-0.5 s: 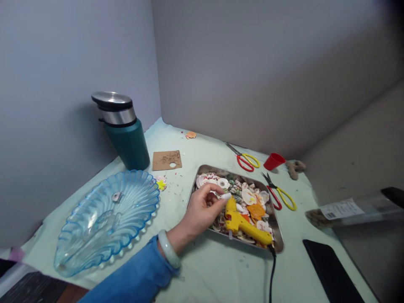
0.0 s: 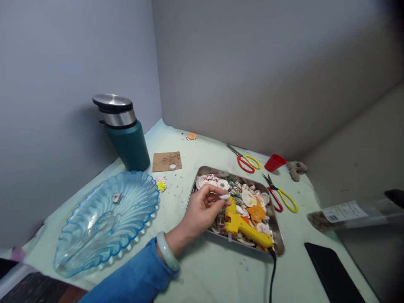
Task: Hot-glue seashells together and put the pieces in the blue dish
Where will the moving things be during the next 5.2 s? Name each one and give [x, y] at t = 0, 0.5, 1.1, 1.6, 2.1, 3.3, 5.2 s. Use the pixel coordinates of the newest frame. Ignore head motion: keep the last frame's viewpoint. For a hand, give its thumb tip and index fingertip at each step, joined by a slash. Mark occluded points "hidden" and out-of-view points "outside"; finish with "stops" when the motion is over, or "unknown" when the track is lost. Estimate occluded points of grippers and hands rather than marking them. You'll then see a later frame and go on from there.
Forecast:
small white seashell piece: [225, 197] [222, 193] [218, 191] [217, 190] [216, 188] [228, 199] [216, 186]
yellow hot glue gun: [242, 226] [241, 224] [249, 215] [273, 192] [266, 201] [258, 197] [258, 203]
left hand: [228, 201]/[223, 196] [225, 195]/[219, 191] [225, 194]/[221, 185] [223, 192]/[220, 181] [217, 187]/[219, 179] [231, 203]/[230, 198] [217, 188]/[218, 181]

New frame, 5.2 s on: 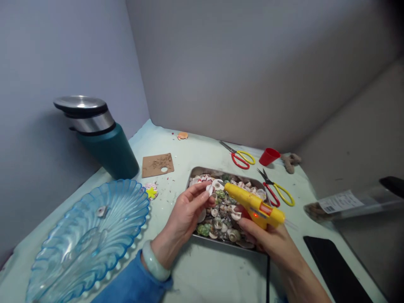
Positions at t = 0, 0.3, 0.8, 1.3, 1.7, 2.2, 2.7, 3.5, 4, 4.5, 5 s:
small white seashell piece: [210, 190] [210, 190] [211, 192] [211, 190] [210, 191] [207, 187] [202, 185] [203, 186] [205, 187] [213, 193] [212, 191]
yellow hot glue gun: [254, 207] [253, 212] [250, 214] [250, 214] [249, 214] [245, 207] [222, 195] [217, 201] [241, 184] [248, 177] [238, 185]
left hand: [210, 192]/[212, 184] [210, 190]/[212, 184] [211, 191]/[213, 187] [211, 190]/[213, 183] [209, 190]/[211, 181] [207, 188]/[210, 182] [201, 186]/[206, 182] [202, 186]/[207, 182] [203, 188]/[209, 185] [210, 191]/[216, 189] [209, 189]/[214, 188]
right hand: [240, 218]/[238, 208] [240, 226]/[235, 215] [235, 225]/[230, 217] [236, 226]/[231, 217] [236, 227]/[230, 218] [234, 217]/[234, 212] [229, 208]/[221, 198] [224, 210]/[217, 199] [232, 196]/[234, 193] [226, 191]/[231, 180] [218, 195]/[221, 188]

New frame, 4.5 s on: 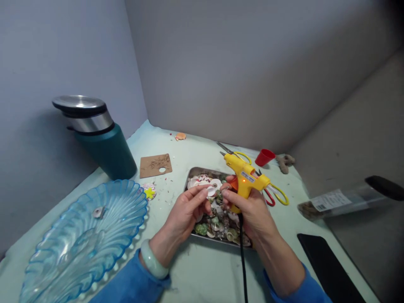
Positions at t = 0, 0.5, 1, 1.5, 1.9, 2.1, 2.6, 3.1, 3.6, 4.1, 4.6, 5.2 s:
yellow hot glue gun: [244, 177] [235, 185] [239, 186] [237, 185] [233, 187] [233, 186] [235, 184] stops
left hand: [208, 190]/[213, 189] [207, 188]/[212, 187] [208, 190]/[210, 186] [212, 194]/[215, 187] [216, 195]/[215, 187] stops
right hand: [224, 190]/[228, 180] [216, 194]/[218, 187] [219, 191]/[222, 187] [219, 192]/[222, 186] [216, 194]/[219, 190] [218, 193]/[222, 189] [218, 192]/[223, 185] [217, 192]/[219, 188] stops

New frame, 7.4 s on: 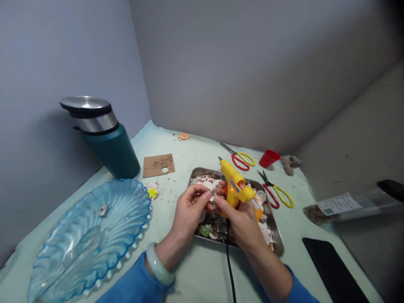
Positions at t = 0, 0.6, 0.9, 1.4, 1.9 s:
small white seashell piece: [213, 195] [216, 198] stops
left hand: [214, 192]/[209, 193] [216, 194]/[211, 198] [215, 198]/[213, 197] [217, 202]/[214, 202] [214, 199]/[213, 194]
right hand: [217, 196]/[219, 185] [221, 193]/[224, 185] [222, 192]/[225, 186] [224, 192]/[226, 187] [225, 190]/[226, 186]

